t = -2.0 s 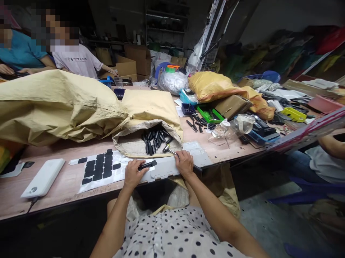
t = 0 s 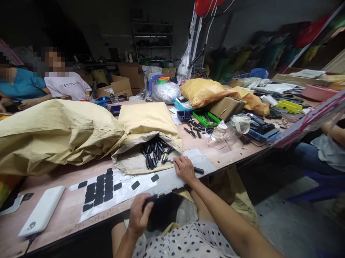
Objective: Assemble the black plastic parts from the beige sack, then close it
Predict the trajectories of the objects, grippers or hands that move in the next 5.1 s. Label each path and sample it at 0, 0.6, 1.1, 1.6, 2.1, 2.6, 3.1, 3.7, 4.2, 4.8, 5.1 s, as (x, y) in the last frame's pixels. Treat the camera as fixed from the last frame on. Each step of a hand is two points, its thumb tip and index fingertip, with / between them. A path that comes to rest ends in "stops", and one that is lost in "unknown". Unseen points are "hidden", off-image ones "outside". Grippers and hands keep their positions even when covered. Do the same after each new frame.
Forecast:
small hammer with black handle: (183, 166) (183, 165) (183, 164) (183, 165) (184, 164) (174, 186) (173, 188) (185, 169) (184, 166) stops
black plastic part: hidden hidden (146, 161) (143, 170) (148, 178) (152, 180) (152, 179) (152, 181) (159, 200) hidden hidden
left hand: (149, 201)/(152, 198) (169, 209)/(172, 205) (147, 164)/(146, 167) (145, 172)/(144, 170) (148, 182)/(146, 177) (150, 182)/(151, 179) (150, 182)/(150, 180) (152, 184)/(151, 180) (158, 201)/(159, 199) (169, 215)/(172, 211) (155, 165)/(154, 165)
right hand: (175, 163)/(173, 162) (175, 163)/(173, 162) (175, 163)/(173, 162) (175, 163)/(173, 161) (176, 162)/(176, 161) (166, 181)/(161, 178) (165, 186)/(158, 179) (175, 167)/(172, 166) (176, 164)/(174, 163) stops

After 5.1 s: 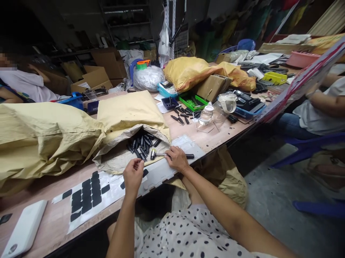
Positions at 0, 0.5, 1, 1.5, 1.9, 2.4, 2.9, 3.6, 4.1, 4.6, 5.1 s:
small hammer with black handle: (173, 156) (172, 156) (173, 155) (173, 157) (165, 175) (165, 175) (166, 176) (165, 175) (168, 174) stops
black plastic part: hidden hidden (141, 166) (143, 172) stops
left hand: (142, 160)/(142, 161) (139, 138)/(138, 140) (139, 169)/(137, 167) (142, 174)/(142, 171) stops
right hand: (165, 155)/(164, 155) (164, 156)/(163, 155) (165, 156)/(165, 155) (165, 154)/(164, 154) (156, 173)/(149, 167) (157, 173)/(149, 168) (157, 173)/(149, 169) (156, 174)/(148, 169) (159, 172)/(151, 167) (159, 172)/(151, 167) (161, 172)/(154, 168)

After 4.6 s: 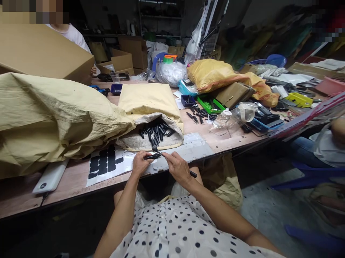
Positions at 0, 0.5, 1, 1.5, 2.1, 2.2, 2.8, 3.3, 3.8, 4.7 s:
right hand: (167, 158)/(161, 153) (169, 159)/(163, 154) (173, 158)/(168, 153) (172, 160)/(166, 155) (164, 162)/(158, 156) (165, 163)/(158, 158) (165, 164)/(158, 159) (173, 160)/(167, 155) (170, 163)/(164, 157) (166, 161)/(159, 155)

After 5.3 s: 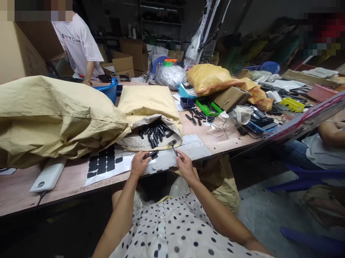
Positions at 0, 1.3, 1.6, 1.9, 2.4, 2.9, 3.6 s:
small hammer with black handle: (181, 160) (176, 163) (175, 165) (171, 168) (174, 168) (183, 151) (183, 153)
black plastic part: (151, 154) (152, 156) (151, 157) (151, 157) (151, 158) (152, 157) (159, 186)
left hand: (148, 157)/(150, 154) (150, 158)/(151, 157) (150, 159)/(151, 157) (150, 159)/(151, 159) (150, 160)/(151, 158) (150, 159)/(150, 157) (157, 189)/(158, 185)
right hand: (175, 156)/(173, 150) (169, 161)/(167, 154) (168, 163)/(163, 155) (165, 165)/(158, 157) (167, 164)/(161, 157) (179, 149)/(174, 145) (177, 150)/(175, 146)

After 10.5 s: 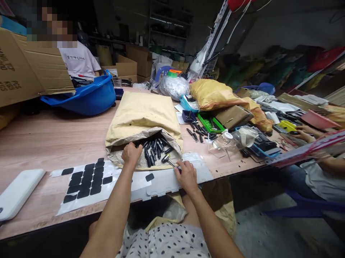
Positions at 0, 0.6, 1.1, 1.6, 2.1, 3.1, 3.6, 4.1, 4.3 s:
small hammer with black handle: (181, 171) (182, 170) (174, 179) (167, 191) (164, 192) (183, 173) stops
black plastic part: hidden (142, 170) (142, 175) (144, 176) (143, 175) (143, 173) (149, 190) hidden hidden
left hand: (139, 145)/(136, 148) (142, 171)/(141, 171) (142, 177)/(142, 174) (144, 177)/(145, 174) (143, 177)/(144, 176) (140, 172)/(140, 179) (145, 193)/(149, 188) (154, 220)/(157, 214) (159, 189)/(161, 185)
right hand: (176, 167)/(175, 163) (176, 165)/(176, 166) (168, 178)/(168, 170) (159, 187)/(152, 175) (158, 188)/(149, 179) (176, 169)/(171, 161) stops

